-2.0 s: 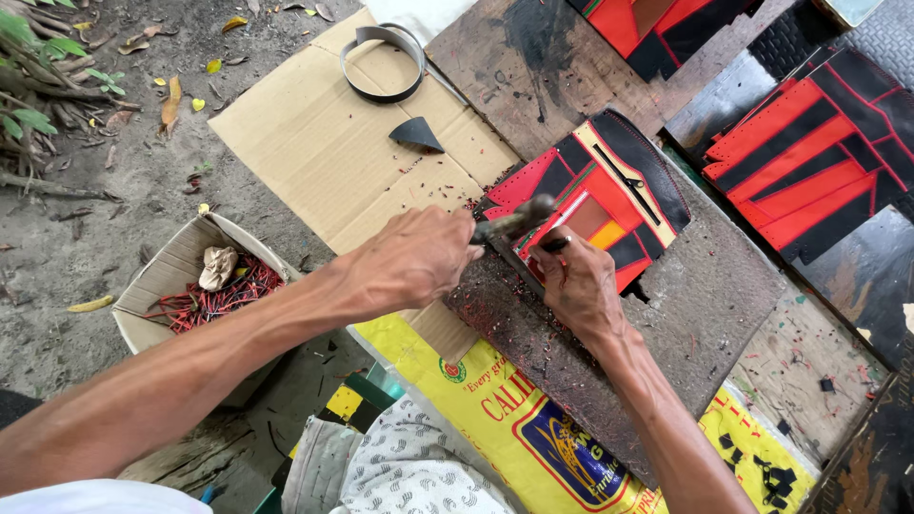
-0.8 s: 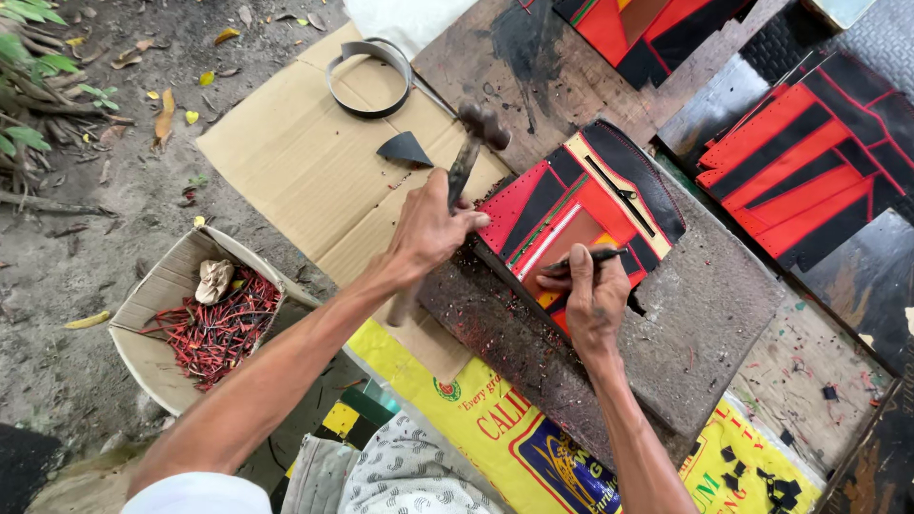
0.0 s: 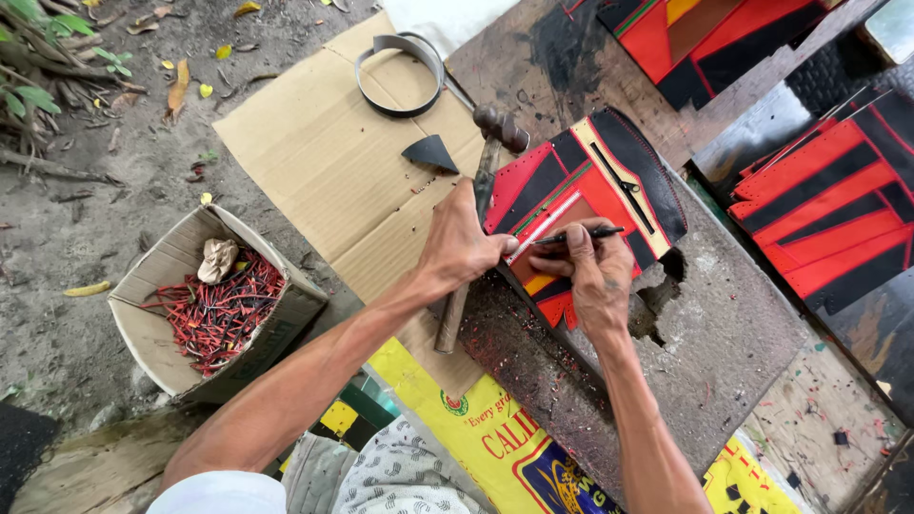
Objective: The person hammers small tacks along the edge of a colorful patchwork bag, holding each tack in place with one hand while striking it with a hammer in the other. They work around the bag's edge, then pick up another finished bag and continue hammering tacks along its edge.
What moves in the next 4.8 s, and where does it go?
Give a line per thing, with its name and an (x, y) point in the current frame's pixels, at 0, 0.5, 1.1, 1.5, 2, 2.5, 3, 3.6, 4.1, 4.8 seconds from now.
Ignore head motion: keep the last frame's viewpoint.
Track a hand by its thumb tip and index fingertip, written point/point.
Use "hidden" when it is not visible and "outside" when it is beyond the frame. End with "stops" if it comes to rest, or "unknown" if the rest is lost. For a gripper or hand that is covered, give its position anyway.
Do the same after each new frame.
ball-peen hammer with wooden handle: (480, 200) (490, 198) (450, 180) (509, 249) (563, 246) (577, 219) (479, 265) (484, 258) (509, 224) (491, 250)
slim black metal punch: (578, 238) (565, 273) (563, 258) (552, 256) (556, 257) (560, 257) (564, 258) (561, 262) (551, 257) (553, 256)
left hand: (514, 243)/(482, 203) (516, 242)/(482, 215) (472, 206)/(431, 202) (515, 290)/(476, 280) (543, 286)/(500, 267) (580, 277)/(531, 251) (469, 287)/(441, 277) (475, 283)/(451, 269) (504, 256)/(461, 245) (473, 279)/(443, 264)
right hand: (577, 228)/(565, 235) (556, 268)/(555, 267) (553, 256)/(550, 260) (531, 254)/(539, 262) (531, 261)/(532, 259) (525, 259)/(534, 248) (541, 249)/(549, 260) (553, 257)/(550, 264) (533, 255)/(540, 262) (538, 259)/(541, 257)

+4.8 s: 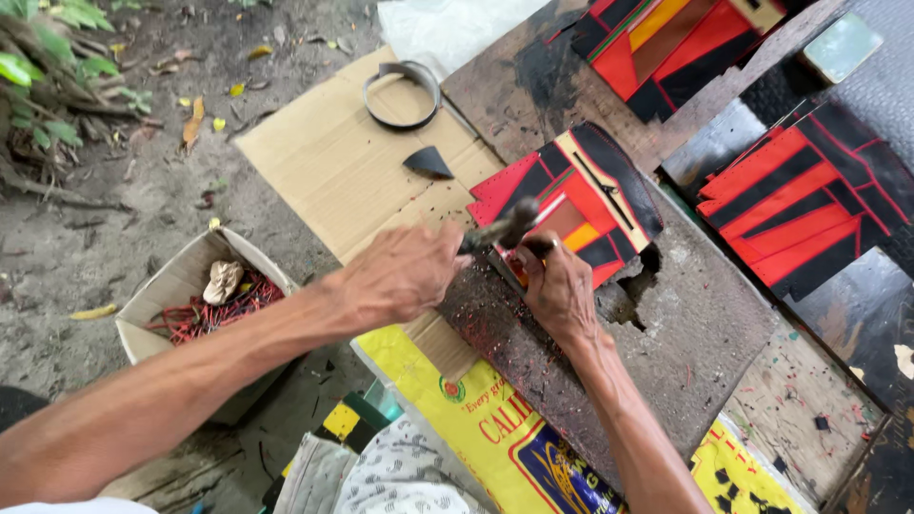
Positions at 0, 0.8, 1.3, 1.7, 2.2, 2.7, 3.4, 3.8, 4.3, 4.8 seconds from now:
ball-peen hammer with wooden handle: (483, 237) (488, 244) (488, 244) (506, 230) (546, 220) (529, 233) (492, 260) (490, 259) (490, 253) (559, 232)
slim black metal punch: (540, 247) (551, 257) (551, 257) (542, 257) (543, 253) (542, 254) (574, 265) (557, 267) (549, 264) hidden
left hand: (467, 262)/(440, 251) (457, 273)/(450, 258) (454, 280)/(447, 260) (493, 256)/(463, 242) (541, 246)/(500, 228) (525, 256)/(483, 249) (462, 284)/(464, 258) (462, 282)/(456, 265) (470, 274)/(455, 264) (539, 255)/(508, 242)
right hand: (526, 250)/(529, 248) (547, 255)/(541, 257) (541, 256)/(537, 258) (527, 257)/(532, 257) (528, 256)/(527, 254) (527, 256)/(536, 264) (562, 258)/(559, 266) (553, 263)/(547, 270) (544, 262)/(539, 262) (544, 263)/(540, 261)

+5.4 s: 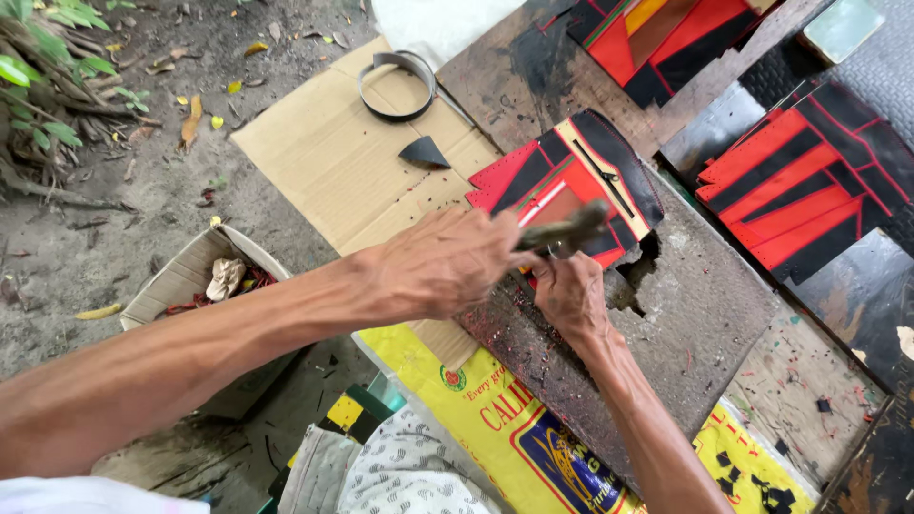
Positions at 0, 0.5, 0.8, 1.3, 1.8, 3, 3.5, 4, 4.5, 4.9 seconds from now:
ball-peen hammer with wooden handle: (537, 238) (449, 195) (450, 150) (483, 212) (505, 216) (468, 187) (455, 239) (455, 237) (447, 228) (453, 213)
slim black metal punch: hidden (578, 257) (566, 227) (565, 224) (581, 226) (553, 244) (556, 246) (554, 245) (549, 248) (551, 258)
red and black patchwork bag panel with zipper: (567, 197) (569, 197) (558, 177) (558, 178) (557, 184) (559, 185) stops
left hand: (536, 247)/(510, 234) (494, 195)/(460, 192) (490, 164)/(457, 149) (515, 243)/(486, 207) (521, 247)/(494, 209) (479, 203)/(453, 200) (465, 257)/(440, 252) (465, 254)/(437, 253) (468, 236)/(438, 238) (502, 225)/(465, 210)
right hand: (534, 254)/(533, 245) (572, 244)/(565, 258) (565, 218)/(552, 233) (578, 209)/(555, 218) (593, 215)/(579, 218) (539, 241)/(540, 246) (543, 245)/(544, 251) (542, 240)/(541, 247) (536, 247)/(537, 247) (536, 256)/(542, 256)

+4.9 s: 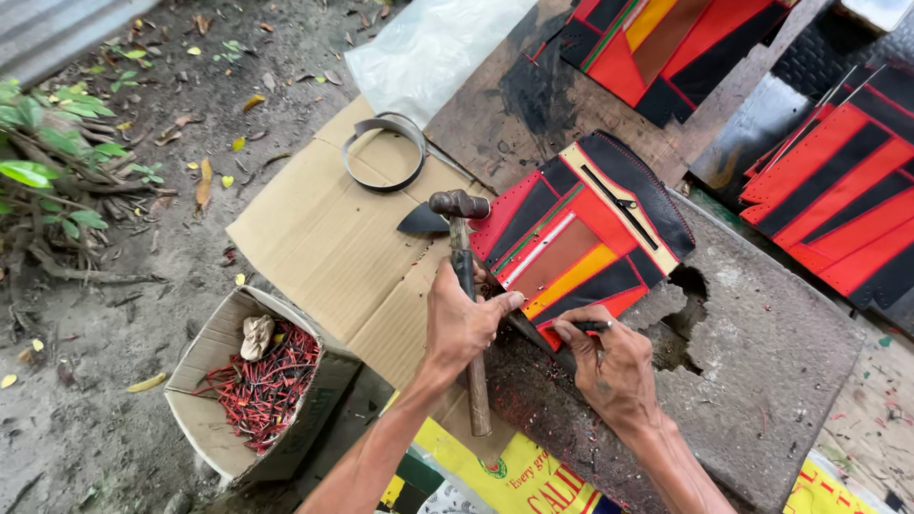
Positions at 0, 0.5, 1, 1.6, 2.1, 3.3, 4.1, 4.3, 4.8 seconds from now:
ball-peen hammer with wooden handle: (464, 286) (495, 300) (475, 288) (442, 311) (449, 323) (445, 268) (402, 334) (404, 339) (458, 323)
slim black metal punch: (581, 326) (590, 316) (570, 306) (562, 302) (571, 307) (565, 310) (576, 324) stops
red and black patchwork bag panel with zipper: (583, 236) (582, 233) (580, 235) (579, 234) (579, 234) (561, 234) stops
left hand: (519, 293)/(477, 279) (527, 298)/(499, 288) (506, 285)/(477, 298) (468, 321)/(435, 324) (474, 334)/(444, 332) (481, 257)/(455, 258) (431, 320)/(416, 333) (439, 322)/(421, 328) (489, 321)/(485, 310)
right hand: (563, 326)/(570, 323) (574, 316)/(572, 317) (557, 304)/(561, 303) (545, 300)/(554, 299) (558, 306)/(560, 304) (549, 313)/(554, 310) (556, 322)/(563, 317) stops

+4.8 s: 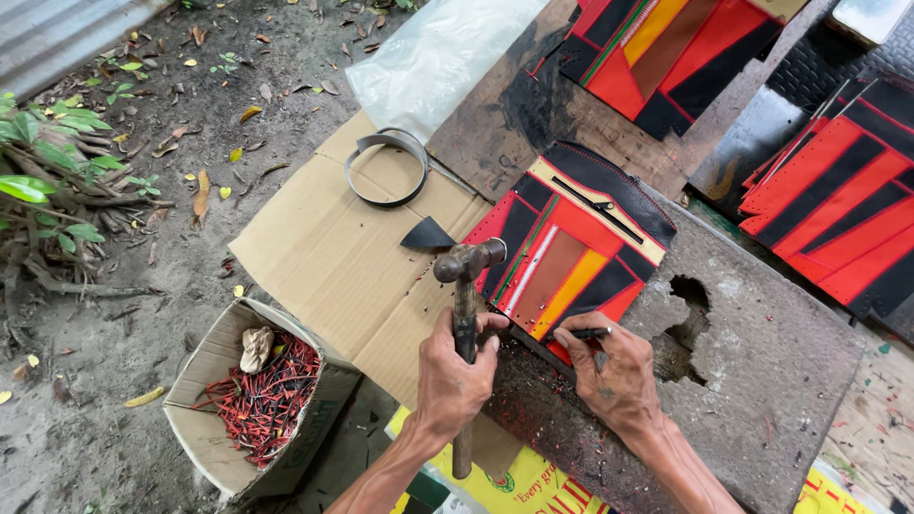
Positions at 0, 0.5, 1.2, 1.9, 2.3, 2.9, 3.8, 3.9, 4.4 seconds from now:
ball-peen hammer with wooden handle: (464, 338) (500, 318) (522, 305) (454, 287) (458, 283) (499, 313) (438, 323) (440, 329) (533, 363)
left hand: (495, 336)/(491, 325) (532, 336)/(519, 309) (532, 327)/(524, 301) (491, 276)/(464, 268) (487, 282)/(461, 270) (531, 311)/(520, 303) (467, 327)/(453, 317) (476, 340)/(439, 337) (547, 399)/(511, 374)
right hand: (560, 333)/(567, 327) (562, 331)/(569, 326) (576, 331)/(577, 326) (585, 322)/(580, 321) (576, 340)/(574, 338) (580, 338)/(575, 336) (558, 335)/(561, 333) stops

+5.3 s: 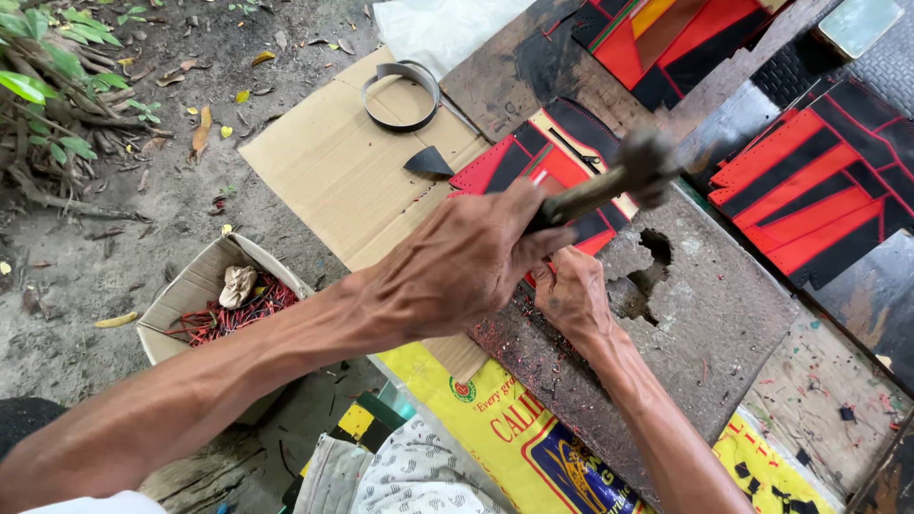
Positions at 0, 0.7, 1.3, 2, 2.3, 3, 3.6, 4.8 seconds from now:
ball-peen hammer with wooden handle: (557, 210) (491, 263) (484, 218) (491, 229) (531, 250) (550, 238) (488, 257) (552, 248)
slim black metal punch: hidden (578, 246) (563, 262) (555, 264) (554, 266) (554, 258) (569, 261) (559, 263)
left hand: (559, 238)/(523, 229) (475, 280)/(453, 272) (481, 240)/(449, 238) (489, 253)/(453, 245) (531, 269)/(496, 251) (543, 260)/(513, 249) (475, 281)/(453, 270) (538, 260)/(515, 246)
right hand: (532, 260)/(545, 262) (569, 238)/(562, 244) (549, 260)/(550, 264) (537, 264)/(546, 265) (542, 264)/(543, 256) (540, 265)/(540, 266) (556, 263)/(554, 267) (547, 270)/(549, 275)

